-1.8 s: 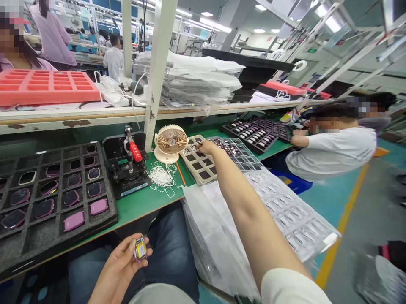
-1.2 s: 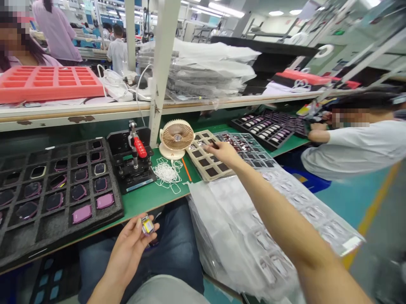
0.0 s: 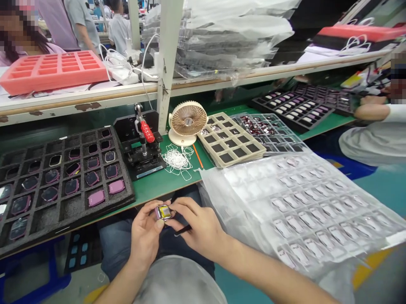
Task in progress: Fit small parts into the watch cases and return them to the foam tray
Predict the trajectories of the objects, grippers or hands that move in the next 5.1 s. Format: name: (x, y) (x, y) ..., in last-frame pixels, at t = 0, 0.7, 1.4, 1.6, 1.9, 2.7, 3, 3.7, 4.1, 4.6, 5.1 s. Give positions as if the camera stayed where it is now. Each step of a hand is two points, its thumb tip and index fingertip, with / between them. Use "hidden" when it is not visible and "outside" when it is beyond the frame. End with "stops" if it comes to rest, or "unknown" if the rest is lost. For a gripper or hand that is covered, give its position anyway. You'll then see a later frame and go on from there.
purple watch case: (164, 212) (194, 228) (204, 235) (190, 229) (178, 226) (167, 218) (166, 217) (167, 219) (164, 201) (159, 182) hidden
purple watch back cover: hidden hidden (239, 210) (195, 217) (183, 216) (170, 217) (168, 217) (168, 218) (164, 201) (159, 182) hidden
black tweezers: (183, 231) (296, 199) (253, 220) (218, 224) (201, 212) (194, 237) (185, 241) (184, 234) (181, 203) (183, 160) (172, 129)
left hand: (163, 218)/(158, 205) (190, 223)/(191, 217) (201, 232)/(201, 222) (188, 225)/(189, 215) (176, 225)/(180, 215) (168, 228)/(167, 207) (167, 224)/(165, 205) (166, 220)/(163, 212) (165, 209)/(167, 196) (156, 185)/(163, 179) (153, 181)/(160, 176)
right hand: (172, 221)/(168, 209) (286, 200)/(283, 200) (240, 207)/(238, 207) (197, 214)/(196, 219) (188, 213)/(188, 219) (177, 226)/(172, 220) (181, 227)/(168, 218) (170, 224)/(171, 227) (169, 196)/(174, 209) (167, 159)/(165, 158) (158, 129)/(154, 121)

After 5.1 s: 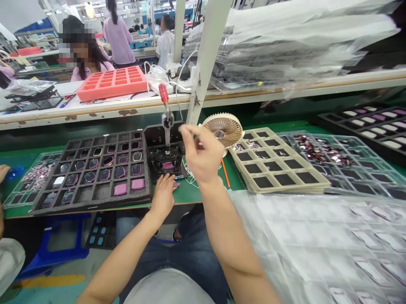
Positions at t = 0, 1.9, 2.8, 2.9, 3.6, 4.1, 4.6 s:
purple watch case: (67, 197) (67, 197) (70, 201) (67, 200) (50, 193) (140, 211) (145, 210)
black tweezers: (197, 141) (177, 115) hidden hidden (192, 193) (163, 222) (169, 224)
red-handled press lever: (164, 94) (156, 103) (172, 142) stops
left hand: (171, 188)/(179, 184) (175, 175)/(171, 165) (75, 201)/(72, 194) (68, 197)/(65, 193) (50, 192)/(49, 182) (139, 205)/(142, 196) (147, 209)/(148, 196)
right hand: (183, 140)/(180, 132) (154, 110)/(156, 112) (173, 158)/(173, 147) unknown

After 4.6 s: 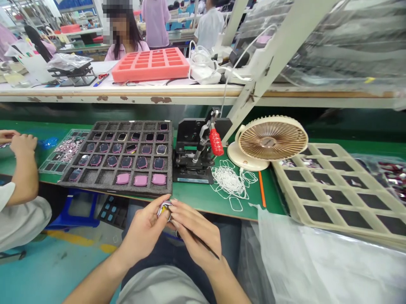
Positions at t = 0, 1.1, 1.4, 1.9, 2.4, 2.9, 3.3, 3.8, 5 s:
purple watch case: (166, 209) (183, 219) (193, 226) (198, 240) (196, 241) (204, 212) (204, 211) (208, 215) (278, 302)
black tweezers: (197, 238) (249, 195) (263, 194) (314, 159) (303, 155) (300, 209) (219, 228) (215, 236) outside
left hand: (169, 210)/(170, 195) (179, 214)/(183, 206) (183, 216)/(191, 213) (189, 223)/(195, 218) (189, 227)/(194, 223) (188, 201)/(192, 201) (188, 209)/(184, 199) (190, 215)/(186, 201) (227, 263)/(227, 250)
right hand: (178, 223)/(171, 215) (238, 186)/(237, 181) (250, 181)/(243, 183) (308, 160)/(316, 164) (293, 158)/(303, 158) (266, 189)/(265, 188) (197, 220)/(198, 222) (195, 220)/(198, 223) outside

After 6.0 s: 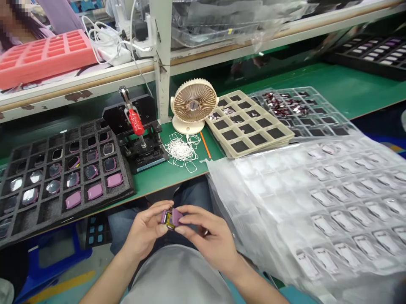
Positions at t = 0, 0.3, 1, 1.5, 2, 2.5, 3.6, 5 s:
purple watch case: hidden hidden hidden hidden hidden hidden (144, 153) (50, 212)
purple watch case: (167, 218) (167, 220) (164, 212) (167, 222) (172, 216) (163, 196) (154, 179) hidden
purple watch back cover: hidden hidden hidden hidden hidden hidden (144, 153) (50, 212)
purple watch back cover: (176, 217) (170, 220) (164, 211) (167, 221) (172, 216) (163, 196) (154, 179) hidden
black tweezers: (203, 231) (197, 242) (183, 240) (184, 240) (185, 205) (174, 190) hidden (94, 107)
red-handled press lever: (136, 122) (136, 122) (136, 122) (136, 122) (136, 122) (136, 122) (136, 122) (88, 71)
left hand: (168, 229)/(168, 207) (170, 232)/(167, 207) (160, 213)/(161, 201) (163, 222)/(163, 213) (169, 219)/(171, 207) (157, 198)/(166, 189) (152, 185)/(156, 175) (153, 160)/(148, 149)
right hand: (179, 226)/(180, 221) (175, 229)/(171, 223) (171, 223)/(167, 211) (169, 229)/(167, 226) (173, 203)/(178, 221) (166, 179)/(173, 192) (146, 155)/(141, 151) (64, 108)/(67, 108)

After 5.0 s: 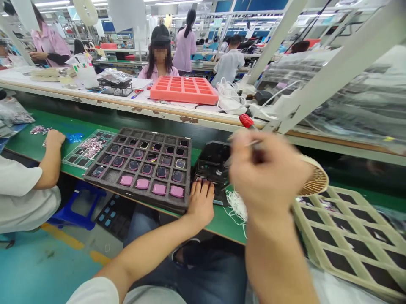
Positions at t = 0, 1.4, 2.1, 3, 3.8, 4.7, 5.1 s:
purple watch case: (178, 177) (173, 166) (203, 221) (211, 230) (222, 245) (223, 252) (220, 255)
black tweezers: (255, 152) (244, 236) (238, 263) (249, 268) (369, 229) (335, 200) (323, 200)
red-handled press lever: (246, 122) (248, 168) stops
left hand: (214, 197)/(216, 185) (180, 170)/(179, 160) (213, 226)/(210, 212) (213, 224)/(216, 219) (224, 241)/(225, 232) (225, 247)/(226, 243) (223, 249)/(223, 245)
right hand: (228, 140)/(224, 139) (268, 229)/(231, 224) (210, 237)/(216, 228) (226, 243)/(230, 240) (350, 220)/(328, 215) (325, 198)/(329, 204) (312, 201)/(320, 202)

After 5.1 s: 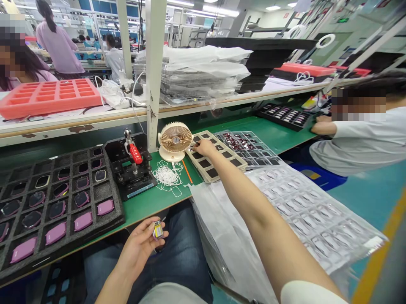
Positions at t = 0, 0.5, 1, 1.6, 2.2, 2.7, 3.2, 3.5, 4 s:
purple watch case: (158, 230) (158, 236) (162, 239) (165, 242) (169, 244) (168, 245) (165, 238) (163, 225) (152, 224)
black tweezers: (196, 144) (212, 148) (205, 143) hidden hidden hidden hidden hidden hidden
beige compartment tray: (214, 156) (214, 156) (214, 156) (225, 148) (220, 158) stops
left hand: (156, 224)/(158, 219) (156, 228)/(159, 223) (161, 232)/(162, 227) (164, 234)/(165, 229) (168, 235)/(169, 231) (167, 236)/(168, 232) (163, 231)/(164, 226) (156, 218)/(161, 215) (147, 219)/(145, 214)
right hand: (193, 148)/(196, 146) (211, 148)/(215, 146) (205, 149)/(210, 146) (220, 155)/(223, 151) (239, 159)/(231, 158) (219, 156)/(220, 153) (221, 153)/(222, 152) (199, 197)/(184, 186) (162, 229)/(151, 224)

